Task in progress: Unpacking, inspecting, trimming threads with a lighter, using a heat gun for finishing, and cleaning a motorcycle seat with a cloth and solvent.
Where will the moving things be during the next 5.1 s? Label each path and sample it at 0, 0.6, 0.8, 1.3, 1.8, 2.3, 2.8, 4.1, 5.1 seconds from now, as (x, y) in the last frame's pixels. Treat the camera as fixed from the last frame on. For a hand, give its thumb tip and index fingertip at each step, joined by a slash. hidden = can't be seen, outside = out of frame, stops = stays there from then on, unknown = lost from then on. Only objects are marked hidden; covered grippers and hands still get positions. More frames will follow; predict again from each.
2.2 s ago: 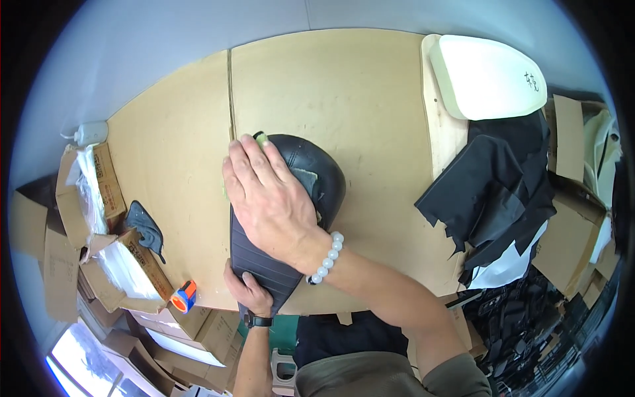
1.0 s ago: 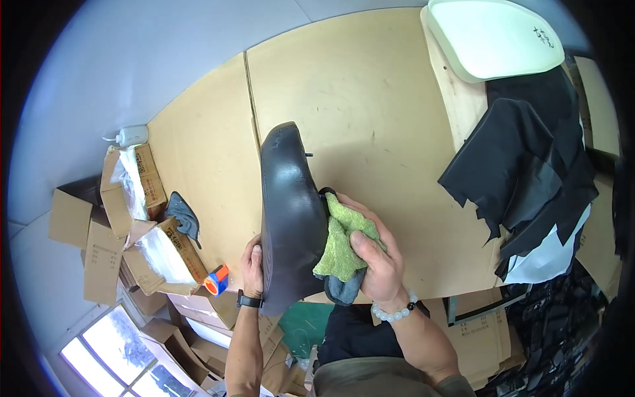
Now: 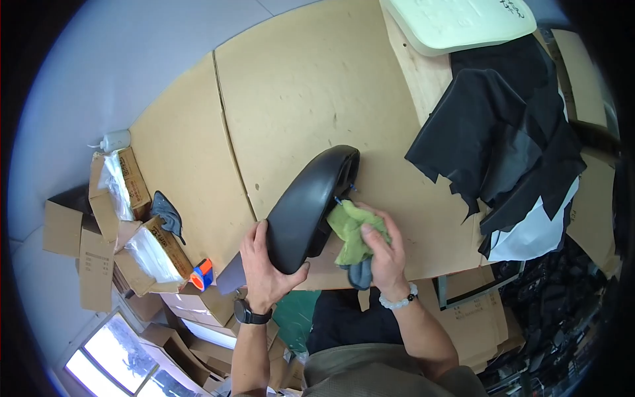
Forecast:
black motorcycle seat: (296, 213) (301, 240) (291, 238) (308, 257) (310, 263) stops
green and grey cloth: (355, 238) (392, 248) (390, 256) (405, 265) (453, 288) (289, 337) (254, 330) (201, 226) (230, 238)
white plastic squeeze bottle: (115, 140) (115, 140) (115, 140) (115, 140) (115, 140) (115, 140) (115, 140) (169, 183) (199, 242)
left hand: (302, 265)/(263, 221) (301, 293)/(262, 275) (307, 292)/(259, 281) (314, 297)/(289, 279) (302, 302)/(284, 289) (242, 284)/(232, 280) (203, 268)/(195, 260) (159, 193)/(155, 172) (200, 254)/(185, 228)
right hand: (365, 225)/(359, 209) (402, 234)/(397, 223) (399, 242)/(393, 229) (414, 254)/(410, 240) (469, 287)/(467, 271) (289, 337)/(291, 317) (255, 336)/(259, 317) (201, 228)/(210, 209) (230, 248)/(239, 220)

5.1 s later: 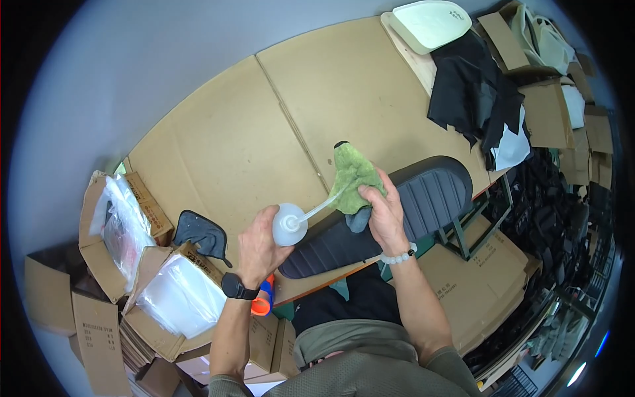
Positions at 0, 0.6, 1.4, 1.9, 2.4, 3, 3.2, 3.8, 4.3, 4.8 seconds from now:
black motorcycle seat: (392, 218) (392, 218) (392, 218) (394, 208) (404, 204) (400, 205) (402, 204) (402, 203) (399, 204) (392, 200)
green and grey cloth: (355, 183) (362, 185) (365, 197) (495, 199) (452, 224) (454, 172) (450, 217) (467, 192) (453, 198) (453, 181)
white plastic squeeze bottle: (289, 224) (291, 226) (275, 201) stops
left hand: (290, 241)/(276, 206) (291, 239)/(280, 209) (287, 215)/(260, 186) (353, 242)/(339, 219) (394, 223)/(372, 193) (391, 226)/(367, 194) (391, 227)/(363, 196) (389, 229)/(362, 195) (387, 231)/(360, 197) (384, 230)/(356, 198)
right hand: (362, 188)/(361, 163) (369, 190)/(368, 165) (377, 200)/(374, 178) (495, 208)/(502, 191) (452, 234)/(456, 222) (455, 197)/(457, 182) (453, 235)/(453, 224) (465, 211)/(469, 193) (450, 225)/(459, 201) (449, 201)/(454, 178)

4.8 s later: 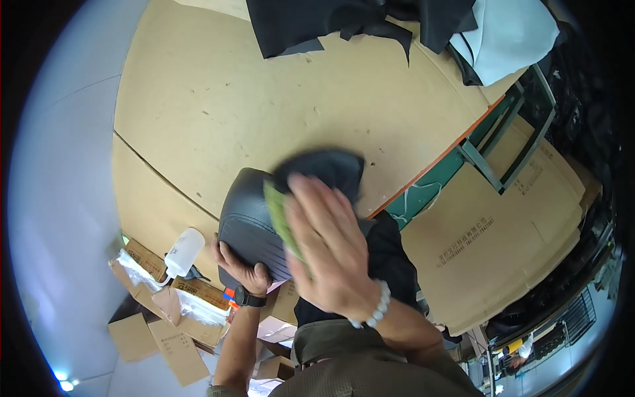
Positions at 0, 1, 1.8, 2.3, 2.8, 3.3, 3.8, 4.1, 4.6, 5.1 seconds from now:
black motorcycle seat: (256, 228) (249, 219) (260, 227) (254, 229) (239, 234) (249, 225) (242, 232) (250, 234) (277, 238) (283, 242)
green and grey cloth: (308, 194) (312, 179) (321, 212) (307, 203) (281, 174) (332, 214) (298, 205) (332, 231) (408, 225) (374, 135)
left hand: (263, 264)/(218, 240) (260, 263)/(215, 239) (259, 269)/(210, 243) (268, 262)/(224, 239) (269, 263)/(225, 241) (276, 267)/(231, 243) (275, 262)/(231, 240) (273, 264)/(230, 241) (273, 261)/(230, 237) (267, 260)/(228, 235)
right hand: (296, 246)/(293, 198) (283, 246)/(279, 187) (306, 281)/(304, 250) (310, 249)/(304, 205) (276, 221)/(251, 179) (330, 274)/(316, 232) (313, 251)/(288, 210) (336, 277)/(316, 236) (435, 218)/(410, 196) (442, 143)/(416, 137)

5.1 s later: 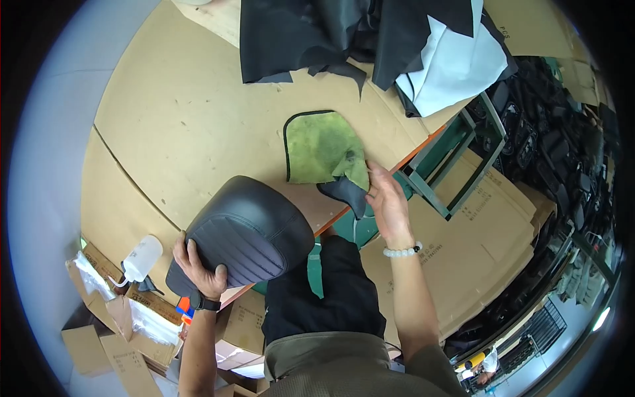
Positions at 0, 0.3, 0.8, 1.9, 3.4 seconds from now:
black motorcycle seat: (243, 236) (245, 233) (238, 238) (210, 248) (222, 253)
green and grey cloth: (325, 157) (333, 154) (307, 247) (243, 331) (250, 217)
left hand: (224, 265)/(189, 237) (226, 262)/(191, 233) (219, 264)/(183, 235) (170, 229)/(187, 221) (209, 267)/(191, 249)
right hand: (383, 163)/(362, 161) (358, 178)/(356, 171) (288, 279)/(290, 262) (263, 356)/(254, 321) (281, 248)/(279, 228)

